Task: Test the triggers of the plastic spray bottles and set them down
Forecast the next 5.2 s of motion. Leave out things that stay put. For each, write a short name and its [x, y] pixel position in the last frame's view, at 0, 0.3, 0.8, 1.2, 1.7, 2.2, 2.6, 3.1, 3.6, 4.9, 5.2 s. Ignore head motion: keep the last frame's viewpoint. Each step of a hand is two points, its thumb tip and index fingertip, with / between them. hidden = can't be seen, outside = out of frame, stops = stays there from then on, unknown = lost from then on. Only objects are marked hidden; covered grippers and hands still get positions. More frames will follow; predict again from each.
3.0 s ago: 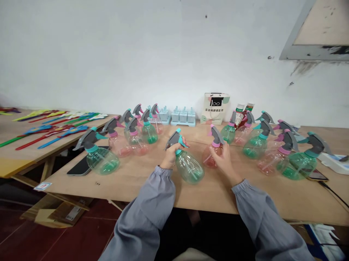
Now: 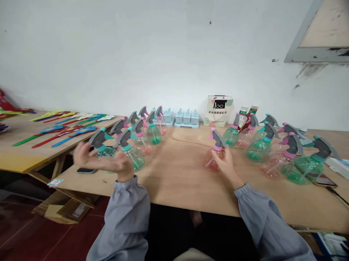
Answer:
pink spray bottle with pink trigger: [215, 156] [206, 161] [191, 162] [189, 160] [188, 167] [192, 171] [192, 165] [192, 165] [180, 154] [176, 128] [175, 125]
green spray bottle with pink trigger: [232, 133] [232, 133] [232, 133] [227, 138] [218, 159] stops
left hand: [129, 147]/[100, 140] [217, 163]/[201, 138] [200, 149]/[198, 134] [197, 148]/[196, 134] [188, 150]/[191, 145] [190, 153]/[192, 149] [188, 149]/[188, 145] [189, 150]/[192, 144] [183, 144]/[186, 138] unknown
right hand: [212, 151]/[215, 146] [204, 157]/[203, 151] [234, 127]/[243, 125] [224, 133]/[228, 130] [215, 154]/[215, 151] stops

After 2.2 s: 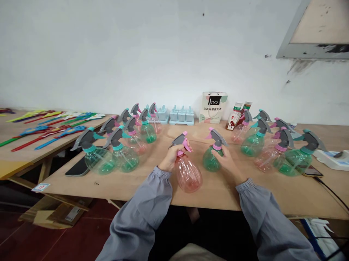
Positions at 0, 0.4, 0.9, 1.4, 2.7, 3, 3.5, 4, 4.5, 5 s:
pink spray bottle with pink trigger: [187, 169] [187, 162] [187, 163] [175, 152] [170, 126] [169, 123] stops
green spray bottle with pink trigger: [213, 156] [212, 155] [212, 156] [212, 155] [213, 155] [213, 155] [204, 156] [189, 158] [184, 161] [183, 163]
pink spray bottle with pink trigger: [271, 154] [271, 154] [271, 154] [271, 154] [271, 154] [271, 154] [271, 154] [271, 154] [257, 155] [210, 150]
left hand: [185, 150]/[187, 146] [183, 146]/[183, 142] [184, 147]/[186, 142] [178, 141]/[181, 135] unknown
right hand: [210, 150]/[210, 147] [210, 150]/[210, 147] [210, 150]/[209, 147] [210, 150]/[209, 147] [210, 150]/[209, 148] [209, 151]/[209, 148] [199, 159]/[201, 149] [258, 148]/[261, 139] [254, 150]/[264, 147] [209, 145]/[211, 142]

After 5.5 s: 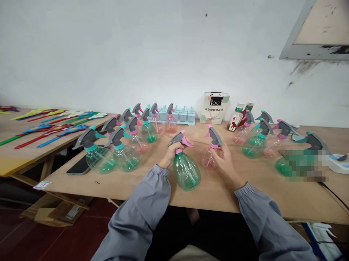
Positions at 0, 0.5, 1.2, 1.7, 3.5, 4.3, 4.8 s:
green spray bottle with pink trigger: [186, 167] [187, 165] [177, 153] [161, 151] [164, 130] stops
pink spray bottle with pink trigger: [211, 154] [211, 154] [211, 154] [212, 154] [197, 159] [186, 160] [188, 168]
green spray bottle with teal trigger: [255, 143] [255, 143] [255, 143] [255, 143] [255, 143] [233, 148] [213, 156]
left hand: [183, 145]/[188, 139] [182, 145]/[185, 141] [178, 138]/[178, 139] [168, 137]/[162, 135] [204, 149]/[198, 132] [187, 144]/[191, 135] [189, 145]/[193, 143]
right hand: [211, 149]/[211, 144] [211, 150]/[212, 146] [211, 150]/[212, 146] [211, 150]/[212, 146] [220, 149]/[220, 142] [231, 142]/[237, 138] [213, 149]/[213, 142]

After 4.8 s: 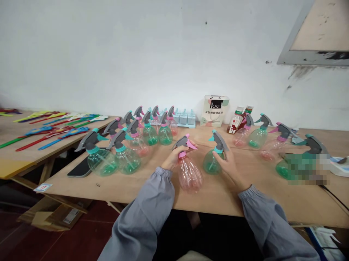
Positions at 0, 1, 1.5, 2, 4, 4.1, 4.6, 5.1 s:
pink spray bottle with pink trigger: [189, 170] [187, 172] [190, 168] [168, 150] [161, 142] stops
green spray bottle with teal trigger: [213, 158] [213, 158] [214, 158] [213, 158] [191, 165] [189, 164] [190, 164] [192, 167]
pink spray bottle with pink trigger: [243, 133] [243, 133] [243, 133] [243, 133] [244, 132] [239, 133] [220, 154] [219, 155]
left hand: [190, 147]/[194, 145] [184, 149]/[189, 145] [184, 148]/[186, 146] [171, 136]/[169, 136] [198, 144]/[198, 139] [196, 144]/[197, 140] [190, 147]/[193, 139] [188, 149]/[191, 145]
right hand: [213, 151]/[213, 144] [213, 152]/[213, 148] [213, 152]/[213, 150] [214, 153]/[213, 150] [236, 131]/[247, 128] [233, 134]/[243, 131] [213, 158]/[219, 146] [212, 159]/[218, 147]

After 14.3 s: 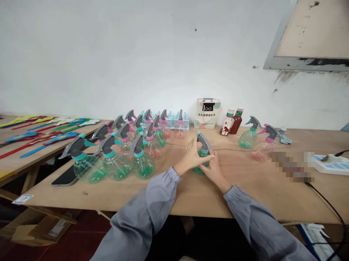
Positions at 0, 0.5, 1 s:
green spray bottle with teal trigger: [202, 159] [187, 163] [183, 165]
pink spray bottle with pink trigger: [264, 147] [264, 147] [242, 147]
left hand: [210, 154]/[200, 134] [194, 146]/[192, 142] [184, 147]/[186, 142]
right hand: [196, 162]/[202, 149] [258, 141]/[279, 139] [236, 149]/[248, 144]

